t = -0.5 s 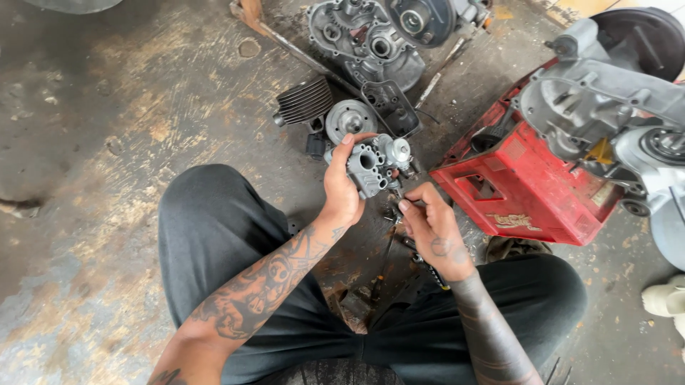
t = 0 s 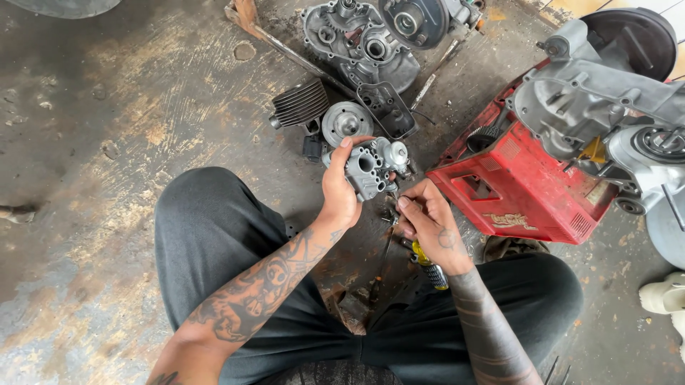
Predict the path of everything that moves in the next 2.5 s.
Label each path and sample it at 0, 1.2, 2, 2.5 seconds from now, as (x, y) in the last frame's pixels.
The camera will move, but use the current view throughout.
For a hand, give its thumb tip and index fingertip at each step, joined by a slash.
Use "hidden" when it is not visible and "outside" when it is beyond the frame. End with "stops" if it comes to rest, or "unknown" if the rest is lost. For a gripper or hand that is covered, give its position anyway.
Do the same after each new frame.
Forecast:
grey metal carburetor: (374, 167) (352, 142) (305, 125) (311, 126)
screwdriver with yellow and black handle: (420, 252) (453, 246) (394, 207) (392, 203)
left hand: (349, 137)/(375, 136) (320, 118)/(361, 116) (259, 87)/(302, 89) (270, 88)/(310, 93)
right hand: (403, 200)/(402, 197) (445, 260)/(448, 253) (400, 237)/(396, 203) (400, 230)/(393, 199)

